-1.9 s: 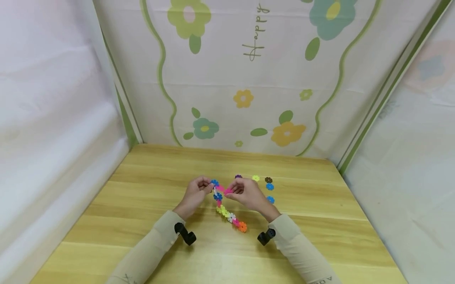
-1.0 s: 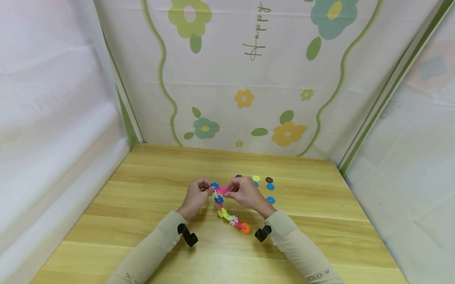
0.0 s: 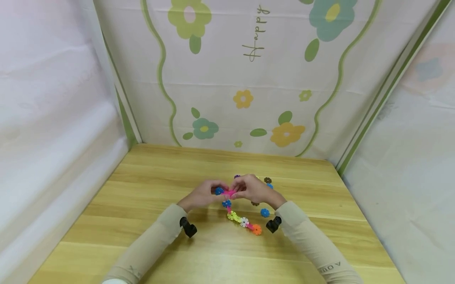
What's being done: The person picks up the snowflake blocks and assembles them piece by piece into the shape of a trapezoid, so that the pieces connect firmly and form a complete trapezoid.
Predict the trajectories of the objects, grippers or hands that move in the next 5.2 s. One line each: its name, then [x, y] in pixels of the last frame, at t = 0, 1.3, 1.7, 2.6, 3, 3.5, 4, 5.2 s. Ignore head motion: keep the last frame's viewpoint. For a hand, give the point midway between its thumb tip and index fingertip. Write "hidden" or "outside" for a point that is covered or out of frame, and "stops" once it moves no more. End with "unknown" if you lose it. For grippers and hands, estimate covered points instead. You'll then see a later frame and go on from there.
multicolored snowflake block chain: [230, 211] [226, 211] [226, 211] [224, 211] [225, 211] [226, 211] [239, 217] [230, 215]
brown snowflake block: [255, 204] [255, 201] [231, 204] [235, 198] [236, 197] [236, 199] [231, 191] [238, 199]
left hand: [230, 195] [226, 196] [226, 195] [224, 195] [224, 195] [225, 197] [233, 208] [230, 202]
right hand: [230, 198] [256, 204] [244, 201] [235, 199] [236, 196] [234, 197] [230, 190] [237, 197]

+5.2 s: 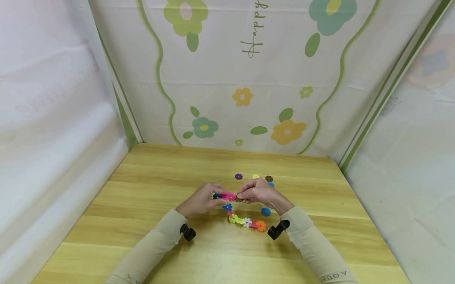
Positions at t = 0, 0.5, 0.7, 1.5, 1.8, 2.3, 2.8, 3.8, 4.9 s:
brown snowflake block: [239, 198] [238, 199] [237, 196] [234, 195] [234, 196] [233, 193] [235, 195] [231, 192] [238, 193]
left hand: [230, 201] [229, 203] [229, 203] [227, 202] [226, 204] [227, 203] [227, 204] [223, 200] [241, 196]
right hand: [237, 196] [236, 197] [238, 194] [223, 219] [223, 216] [223, 213] [225, 214] [245, 197] [240, 196]

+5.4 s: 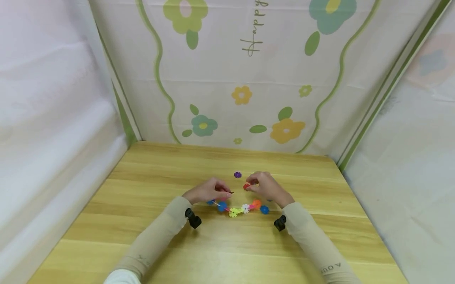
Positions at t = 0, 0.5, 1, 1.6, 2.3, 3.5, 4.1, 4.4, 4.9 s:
multicolored snowflake block chain: [227, 209] [220, 206] [220, 203] [220, 203] [221, 205] [218, 205] [221, 205] stops
brown snowflake block: [230, 192] [225, 190] [226, 188] [225, 189] [223, 191] [220, 190] [223, 190] stops
red snowflake block: [247, 187] [248, 187] [238, 184] [231, 188] [228, 189] [227, 189] [230, 189] stops
purple snowflake block: [237, 175] [237, 175] [237, 175] [237, 175] [237, 175] [239, 180] [239, 188] stops
left hand: [231, 197] [225, 195] [226, 193] [226, 194] [225, 196] [222, 195] [225, 197] stops
right hand: [246, 188] [247, 190] [239, 186] [232, 190] [228, 190] [239, 181] [240, 187] stops

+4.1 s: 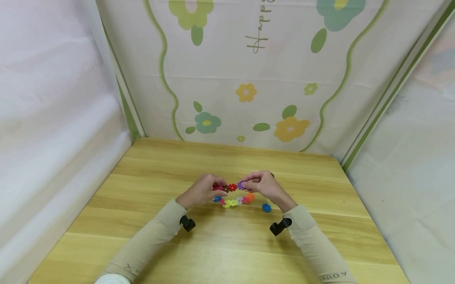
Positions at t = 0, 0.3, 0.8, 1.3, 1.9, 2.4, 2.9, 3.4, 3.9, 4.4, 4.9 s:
blue snowflake block: [267, 207] [267, 207] [267, 207] [267, 207] [267, 207] [267, 208] [265, 209] [260, 189] [247, 183] stops
left hand: [227, 194] [228, 194] [229, 194] [235, 192] [241, 190] [241, 191] [242, 191] [240, 190] [240, 190] [239, 190] [243, 187]
right hand: [242, 184] [242, 185] [240, 187] [240, 184] [252, 185] [269, 208] [267, 211] [263, 191] [250, 185] [245, 186] [246, 185]

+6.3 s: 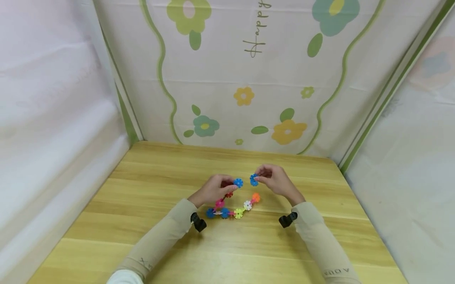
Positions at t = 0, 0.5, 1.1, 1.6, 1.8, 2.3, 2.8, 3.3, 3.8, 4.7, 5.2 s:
multicolored snowflake block chain: [225, 212] [219, 212] [218, 214] [219, 214] [219, 215] [216, 214] [215, 215] stops
red snowflake block: [229, 194] [226, 194] [227, 196] [227, 196] [228, 197] [227, 198] [227, 198] [227, 199] [226, 201] [223, 200] [222, 200]
blue snowflake block: [238, 183] [236, 184] [239, 187] [239, 188] [239, 188] [239, 191] [238, 190] [239, 191] [239, 191] [235, 195] [234, 194]
blue snowflake block: [254, 178] [245, 179] [247, 182] [247, 183] [247, 184] [247, 186] [246, 184] [246, 186] [246, 188] [240, 188] [240, 188]
right hand: [256, 179] [247, 180] [246, 184] [245, 184] [246, 185] [246, 187] [245, 186] [244, 187] [245, 192] [252, 183] [253, 183]

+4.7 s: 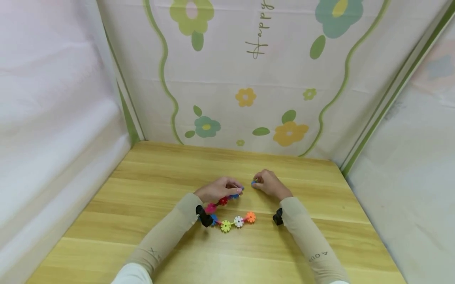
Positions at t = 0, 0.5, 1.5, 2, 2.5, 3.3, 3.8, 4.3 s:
multicolored snowflake block chain: [215, 219] [214, 219] [214, 219] [214, 217] [212, 220] [209, 230] [212, 230] [217, 228]
brown snowflake block: hidden hidden hidden hidden hidden [202, 218] [206, 216] [210, 215]
red snowflake block: [223, 201] [222, 201] [222, 201] [222, 200] [218, 199] [204, 210] [208, 209] [212, 207]
blue snowflake block: [235, 196] [234, 196] [235, 196] [234, 194] [229, 192] [208, 197] [211, 196] [215, 194]
blue snowflake block: [254, 183] [254, 184] [246, 187] [244, 184] [238, 183] [214, 185] [215, 184] [218, 181]
yellow snowflake block: [257, 177] [257, 177] [257, 177] [257, 177] [257, 177] [244, 182] [223, 186] [222, 187]
left hand: [242, 190] [241, 191] [243, 192] [240, 189] [236, 186] [212, 187] [213, 183] [218, 181]
right hand: [253, 184] [253, 184] [244, 185] [252, 173] [263, 176] [247, 184] [226, 189] [224, 189]

